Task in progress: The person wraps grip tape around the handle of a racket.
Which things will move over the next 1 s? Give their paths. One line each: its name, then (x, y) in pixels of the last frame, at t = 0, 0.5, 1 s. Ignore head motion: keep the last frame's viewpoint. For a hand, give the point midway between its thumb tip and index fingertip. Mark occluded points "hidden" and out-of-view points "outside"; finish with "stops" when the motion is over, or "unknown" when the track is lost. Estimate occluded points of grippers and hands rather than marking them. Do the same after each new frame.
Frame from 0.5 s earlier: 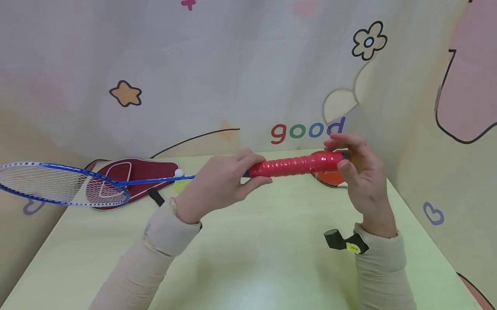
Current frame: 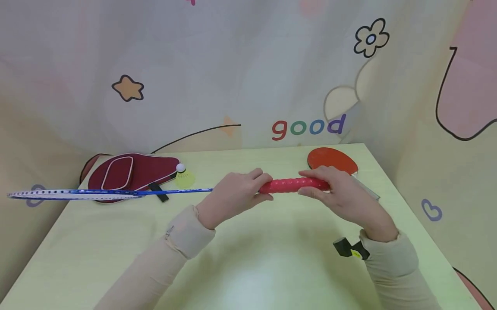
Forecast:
blue badminton racket with red grip: (179, 191) (185, 218) (198, 229)
left hand: (272, 191) (265, 209) (268, 221)
right hand: (298, 182) (300, 207) (304, 222)

